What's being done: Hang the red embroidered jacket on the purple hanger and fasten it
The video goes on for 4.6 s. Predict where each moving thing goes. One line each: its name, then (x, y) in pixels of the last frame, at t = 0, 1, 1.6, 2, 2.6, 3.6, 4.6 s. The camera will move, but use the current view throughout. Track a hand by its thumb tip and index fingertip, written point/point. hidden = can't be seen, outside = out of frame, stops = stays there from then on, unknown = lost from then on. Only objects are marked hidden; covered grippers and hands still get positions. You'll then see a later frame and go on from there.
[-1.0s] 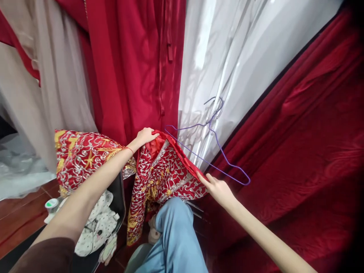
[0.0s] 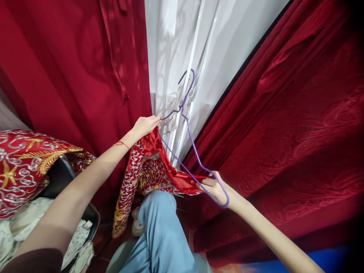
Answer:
red embroidered skirt: (152, 168) (172, 174) (173, 171) (172, 171) (179, 169) (172, 168) (174, 168)
left hand: (160, 123)/(160, 120) (150, 129)/(146, 132) (149, 132)/(144, 136) (150, 133)/(145, 136) (152, 135)/(146, 139) (134, 137)/(128, 141) unknown
right hand: (204, 186)/(198, 188) (241, 171)/(230, 168) (240, 157)/(232, 156) (235, 160)/(228, 159) (241, 138)/(236, 139) (210, 149)/(216, 155) (209, 156)/(212, 157)

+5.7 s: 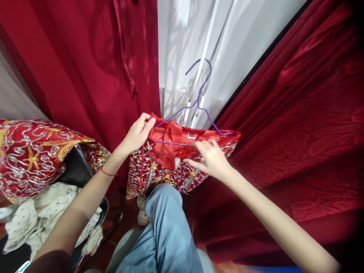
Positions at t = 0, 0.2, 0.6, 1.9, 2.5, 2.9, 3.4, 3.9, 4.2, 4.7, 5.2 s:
red embroidered skirt: (176, 161) (171, 157) (169, 163) (171, 161) (176, 159) (177, 159) (178, 159) (179, 161) (182, 159) (177, 155) (182, 156)
left hand: (153, 119)/(151, 125) (147, 124)/(154, 126) (160, 137)/(154, 123) (153, 142)/(153, 129) (150, 120)/(147, 123) (151, 115)/(144, 121) (147, 111)/(140, 121) (147, 108)/(142, 120) (149, 110)/(145, 122) stops
right hand: (189, 157)/(191, 149) (177, 167)/(177, 167) (175, 157)/(169, 160) (152, 117)/(158, 114) (237, 139)/(233, 136) (245, 134)/(241, 133) (236, 116)/(237, 120) (219, 158)/(227, 135) (200, 151)/(201, 145) (181, 130)/(179, 127) (164, 121)/(162, 121)

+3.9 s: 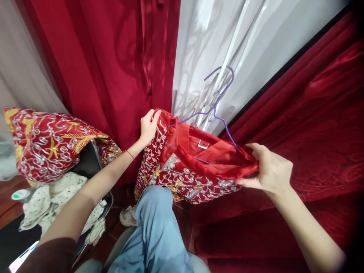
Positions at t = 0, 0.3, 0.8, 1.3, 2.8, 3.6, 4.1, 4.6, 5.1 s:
red embroidered skirt: (188, 167) (191, 165) (185, 160) (191, 161) (187, 158) (187, 156) (188, 156) (188, 156) (191, 156)
left hand: (160, 111)/(154, 122) (162, 113)/(157, 124) (161, 112)/(157, 123) (163, 114)/(159, 124) (160, 164)/(160, 167) (165, 170)/(165, 170) unknown
right hand: (231, 169)/(242, 145) (210, 158)/(212, 153) (192, 135)/(189, 132) (175, 124)/(174, 124) (168, 125)/(168, 120) (160, 166)/(159, 169) (158, 169)/(158, 173) (165, 148)/(164, 153) (173, 137)/(170, 141)

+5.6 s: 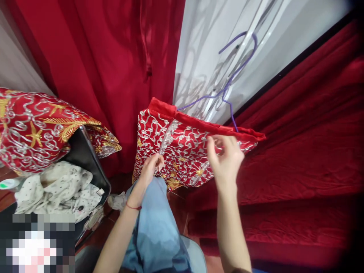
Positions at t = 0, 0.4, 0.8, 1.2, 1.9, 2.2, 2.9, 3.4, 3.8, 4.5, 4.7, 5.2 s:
red embroidered skirt: (188, 149) (191, 152) (195, 157) (193, 159) (196, 158) (190, 152) (191, 155) (194, 159) (187, 163) (196, 159) (198, 158) (193, 160)
left hand: (160, 151)/(163, 160) (184, 98)/(174, 107) (182, 99)/(165, 112) (183, 110)/(170, 119) (173, 113)/(171, 109) (158, 157)/(155, 152) (154, 168)/(153, 165) (176, 143)/(173, 140) (167, 156)/(169, 161) (170, 171)/(164, 171) (164, 168)/(164, 162) (167, 164)/(169, 158)
right hand: (209, 138)/(210, 138) (252, 144)/(249, 136) (271, 143)/(269, 148) (227, 173)/(222, 163) (205, 194)/(208, 197) (174, 167)/(172, 162) (168, 164)/(167, 165) (167, 176)/(164, 181) (196, 169)/(196, 160) (170, 151)/(164, 155) (165, 164)/(161, 163) (168, 167)/(162, 155)

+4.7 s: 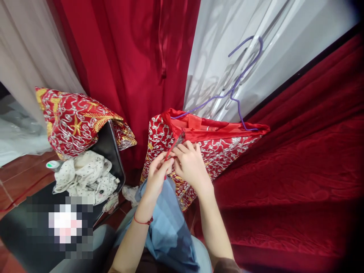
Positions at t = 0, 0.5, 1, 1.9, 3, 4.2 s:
red embroidered skirt: (205, 152) (200, 154) (196, 157) (195, 155) (195, 157) (196, 159)
left hand: (174, 159)/(173, 154) (176, 155)/(178, 151) (183, 137)/(179, 140) (176, 112)/(174, 117) (168, 112)/(169, 110) (182, 120)/(179, 128)
right hand: (175, 156)/(171, 155) (177, 158)/(172, 148) (213, 141)/(208, 141) (199, 120)/(192, 121) (193, 129)/(192, 130) (193, 126)/(191, 128)

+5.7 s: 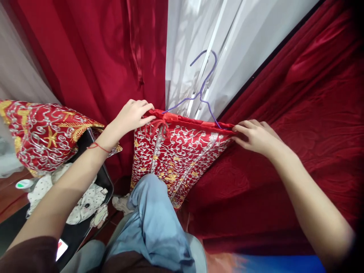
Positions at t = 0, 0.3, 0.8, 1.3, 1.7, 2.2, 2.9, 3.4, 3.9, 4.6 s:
red embroidered skirt: (177, 152) (180, 153) (183, 155) (180, 154) (183, 154) (183, 157) (182, 157) stops
left hand: (153, 116)/(154, 111) (146, 109)/(148, 108) (145, 105)/(144, 106) (155, 111)/(153, 112) (159, 117)/(154, 113) (161, 121)/(159, 129) (149, 113)/(139, 103) (143, 110)/(141, 111) (146, 157)/(145, 158) (140, 157)/(139, 157)
right hand: (232, 135)/(231, 132) (235, 131)/(232, 130) (232, 117)/(235, 119) (224, 123)/(223, 126) (226, 124)/(225, 133) (225, 124)/(224, 134) (230, 122)/(224, 125) (231, 138)/(233, 136) (212, 166)/(213, 165) (209, 174)/(212, 174)

